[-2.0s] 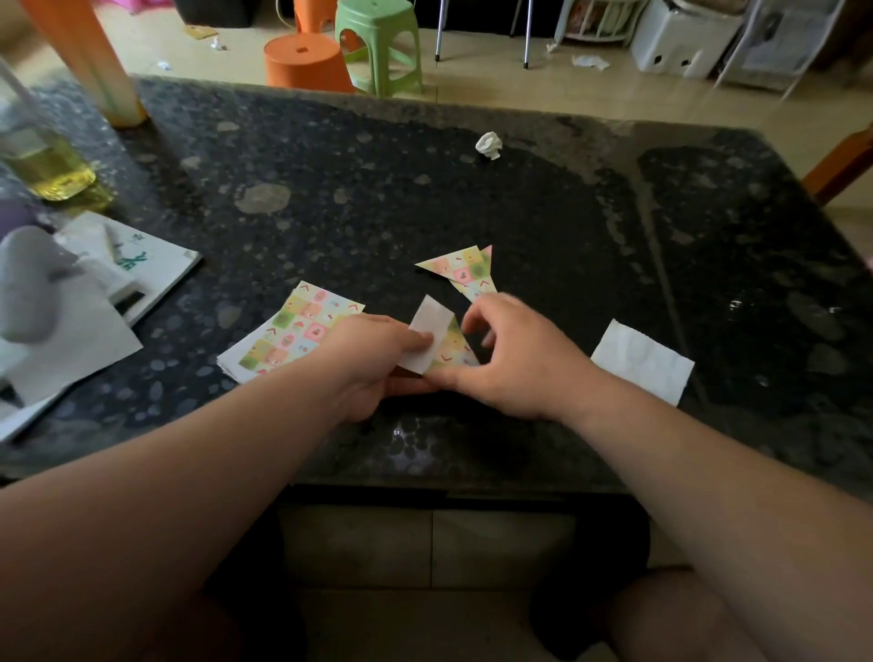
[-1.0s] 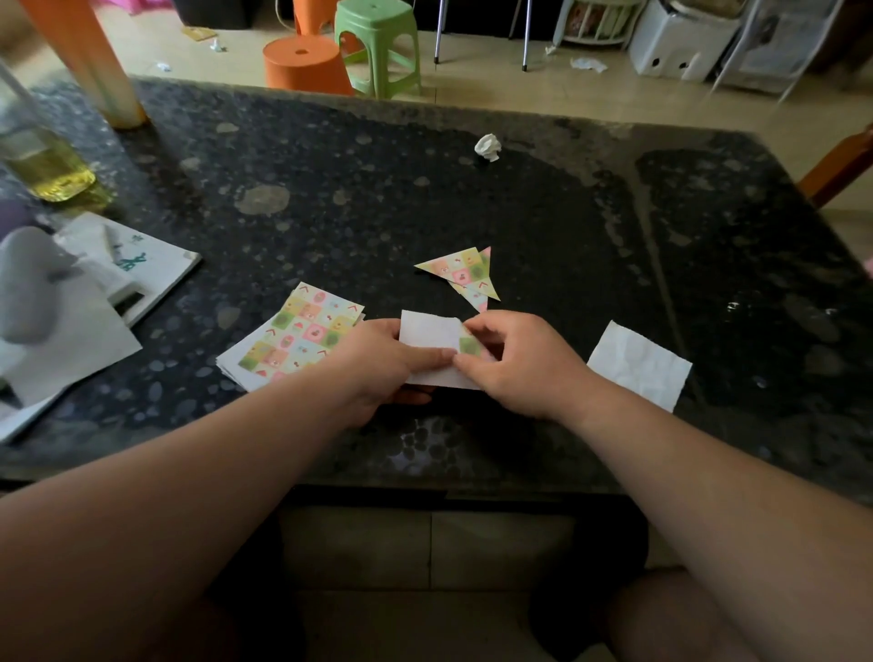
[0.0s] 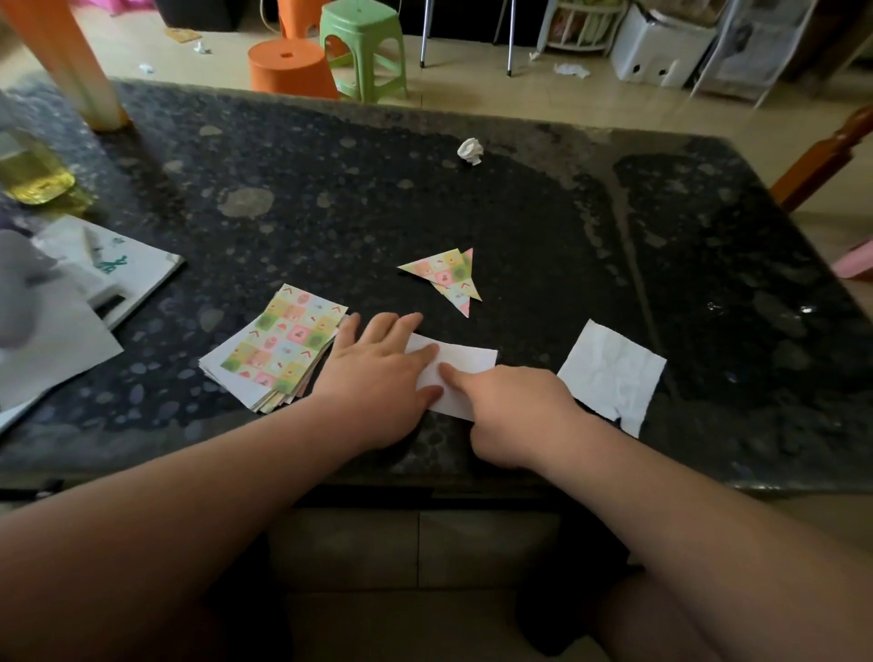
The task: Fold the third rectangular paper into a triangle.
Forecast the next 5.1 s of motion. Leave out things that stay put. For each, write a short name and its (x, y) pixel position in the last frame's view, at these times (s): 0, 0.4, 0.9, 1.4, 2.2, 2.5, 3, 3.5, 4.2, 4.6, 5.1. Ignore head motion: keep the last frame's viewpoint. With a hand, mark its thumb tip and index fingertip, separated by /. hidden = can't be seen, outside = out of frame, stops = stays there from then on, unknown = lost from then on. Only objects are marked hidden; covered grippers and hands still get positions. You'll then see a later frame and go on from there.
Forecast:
patterned origami paper with white back: (447, 371) (449, 376) (441, 370) (435, 376) (454, 364) (459, 342) (443, 320) (442, 320) (452, 344) (452, 356) (439, 358)
left hand: (444, 377)/(438, 332) (445, 377)/(433, 326) (418, 358)/(392, 290) (421, 360)/(393, 285) (437, 314)/(431, 316) (435, 341)/(428, 326) (428, 323)/(416, 318) (441, 302)/(451, 315) (434, 380)/(433, 343) (440, 353)/(438, 339) (474, 448)/(458, 371)
right hand: (472, 413)/(433, 351) (517, 444)/(461, 387) (482, 451)/(437, 373) (439, 357)/(453, 303) (458, 346)/(464, 344) (472, 330)/(474, 328) (480, 294)/(445, 322) (450, 327)/(453, 345) (468, 354)/(470, 363) (460, 372)/(462, 389) (504, 372)/(472, 340)

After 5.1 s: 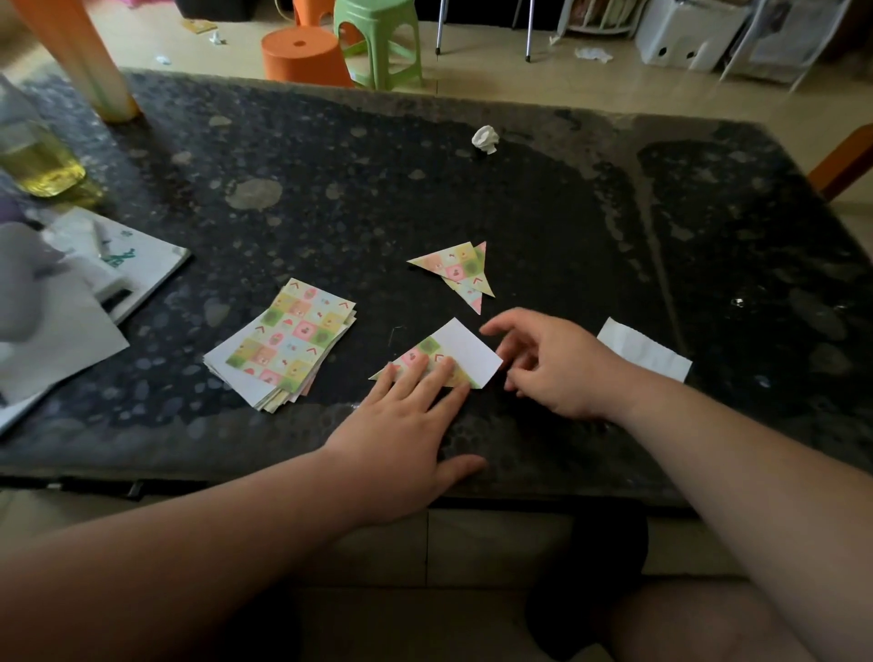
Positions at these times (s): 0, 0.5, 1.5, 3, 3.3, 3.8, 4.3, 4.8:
patterned origami paper with white back: (447, 358) (470, 362) stops
left hand: (483, 453)/(467, 371) (476, 451)/(468, 375) (451, 445)/(475, 399) (472, 459)/(480, 387) (471, 459)/(478, 389) (473, 454)/(477, 393) (481, 445)/(486, 387) (487, 455)/(486, 390)
right hand: (516, 373)/(483, 339) (478, 409)/(476, 410) (479, 381)/(487, 388) (484, 384)/(490, 392) (483, 382)/(490, 389) (482, 383)/(488, 387) (477, 387)/(492, 385) (487, 397)/(512, 381)

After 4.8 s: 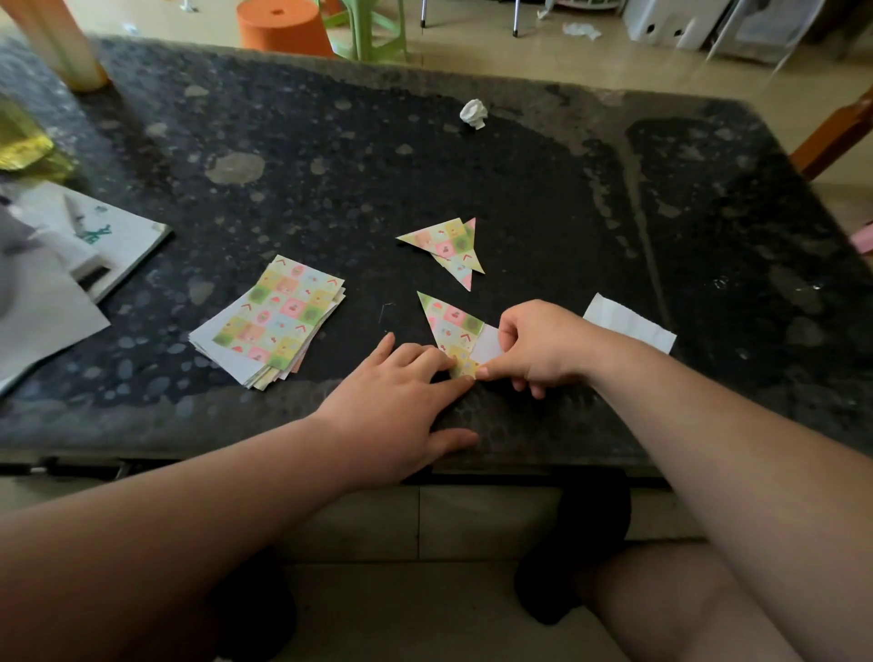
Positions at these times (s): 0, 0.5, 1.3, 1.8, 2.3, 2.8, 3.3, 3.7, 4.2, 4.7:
patterned origami paper with white back: (461, 337) (465, 337) (458, 334) (463, 348) (433, 334) (432, 334) (424, 325) (423, 331) stops
left hand: (479, 427)/(477, 365) (479, 432)/(477, 365) (457, 419)/(461, 385) (479, 352)/(441, 290) (397, 328)/(415, 266) (427, 361)/(436, 329) (423, 357)/(419, 359) (408, 366)/(413, 367) (407, 379)/(408, 379) (403, 360)/(396, 374)
right hand: (478, 372)/(502, 355) (522, 350)/(531, 343) (473, 367)/(495, 352) (451, 329)/(464, 314) (476, 355)/(448, 325) (459, 391)/(426, 342) (450, 358)/(438, 358) (462, 359)/(447, 359) (451, 386)/(445, 378) (437, 358)/(442, 351)

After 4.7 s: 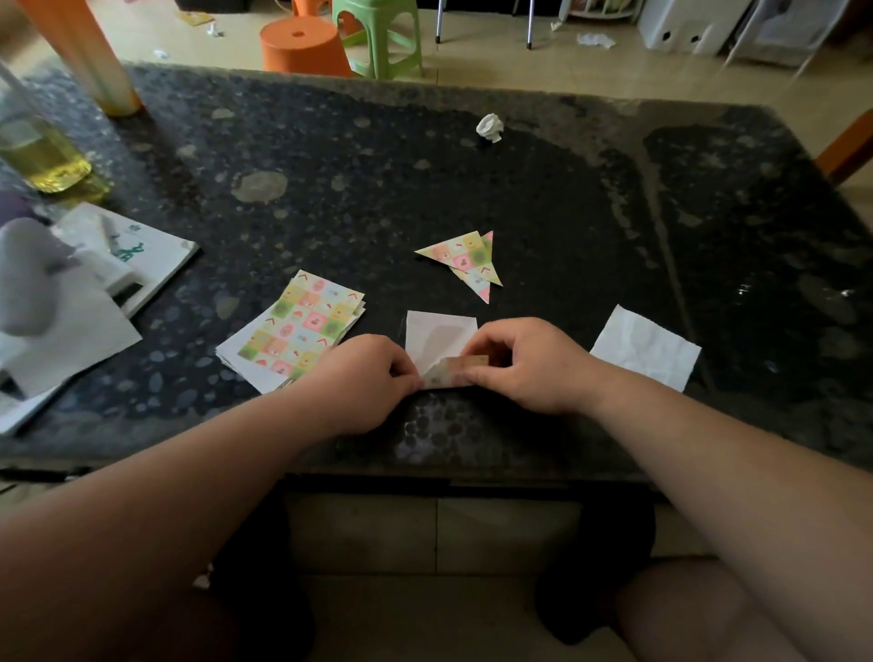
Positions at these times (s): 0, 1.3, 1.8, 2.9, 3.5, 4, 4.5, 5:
patterned origami paper with white back: (441, 349) (455, 374) (454, 372) (454, 363) stops
left hand: (423, 373)/(416, 387) (421, 410)/(450, 365) (439, 420)/(442, 385) (422, 365)/(416, 378) (418, 363)/(412, 375) (448, 429)/(441, 390) (487, 453)/(458, 358) (489, 453)/(459, 360)
right hand: (457, 371)/(462, 364) (465, 419)/(463, 370) (483, 413)/(466, 398) (459, 358)/(490, 381) (455, 349)/(480, 376) (455, 349)/(482, 373) (453, 349)/(478, 374) (462, 365)/(485, 363)

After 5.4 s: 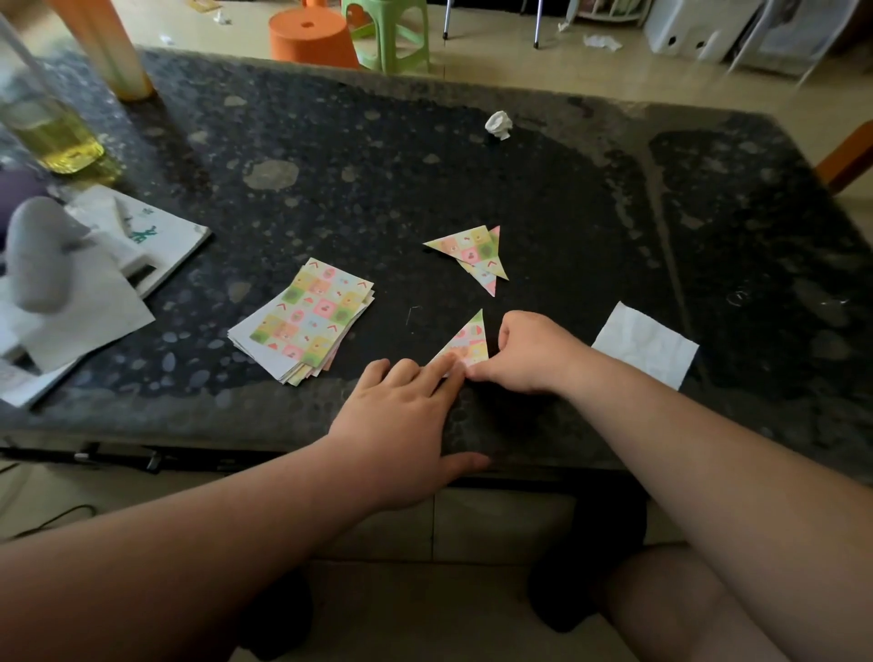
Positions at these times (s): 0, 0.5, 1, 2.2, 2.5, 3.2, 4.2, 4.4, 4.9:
patterned origami paper with white back: (467, 348) (467, 351) (459, 354) (459, 348) (461, 364) (467, 362) (438, 349) (447, 351) (449, 353)
left hand: (492, 450)/(468, 351) (492, 451)/(467, 349) (472, 480)/(447, 376) (451, 363)/(452, 348) (451, 382)/(452, 363) (465, 372)/(446, 359) (426, 375)/(416, 377) (440, 384)/(437, 381) (424, 422)/(439, 362)
right hand: (458, 368)/(499, 349) (507, 357)/(518, 344) (468, 361)/(455, 327) (469, 371)/(450, 367) (489, 396)/(464, 394) (482, 421)/(460, 378) (442, 350)/(483, 352) (442, 349)/(481, 350) (491, 412)/(440, 360)

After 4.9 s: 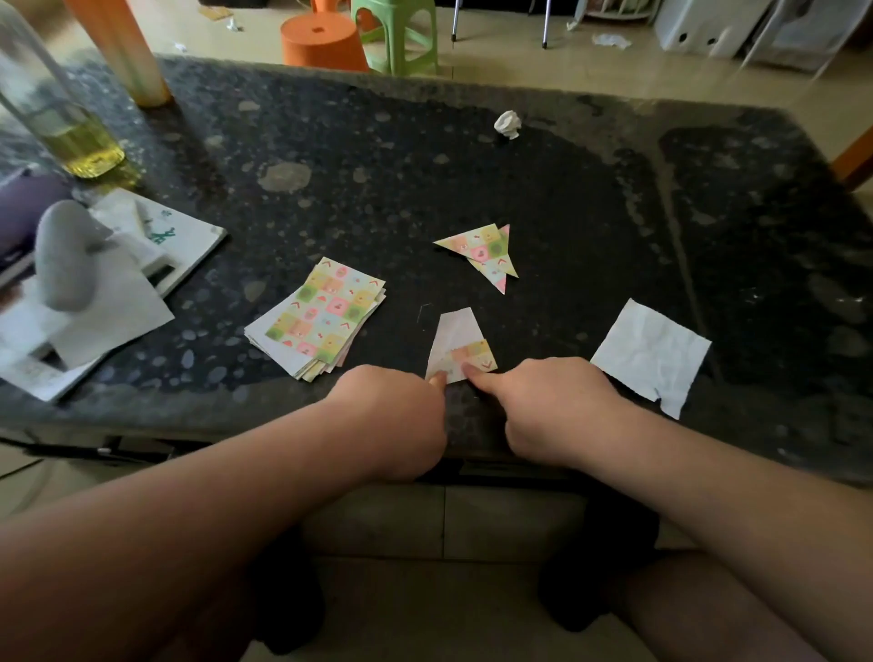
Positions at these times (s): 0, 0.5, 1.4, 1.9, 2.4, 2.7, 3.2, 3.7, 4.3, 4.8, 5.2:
patterned origami paper with white back: (460, 349) (461, 350) (469, 346) (465, 347) (467, 346) (468, 351) (465, 350) (463, 345) (465, 308) (511, 270) (504, 255)
left hand: (436, 416)/(450, 358) (430, 428)/(451, 363) (449, 455)/(474, 362) (452, 466)/(482, 383) (481, 483)/(497, 389) (484, 487)/(503, 392) (510, 489)/(528, 402) (446, 373)/(438, 347) (467, 340)/(448, 357) (485, 311)/(479, 326) (485, 281)/(472, 293)
right hand: (501, 407)/(451, 356) (522, 384)/(502, 374) (488, 413)/(443, 345) (499, 384)/(429, 341) (509, 376)/(436, 331) (518, 346)/(451, 298) (485, 343)/(469, 287) (461, 369)/(483, 328) (461, 340)/(463, 341) (489, 305)/(487, 307) (530, 295)/(534, 301)

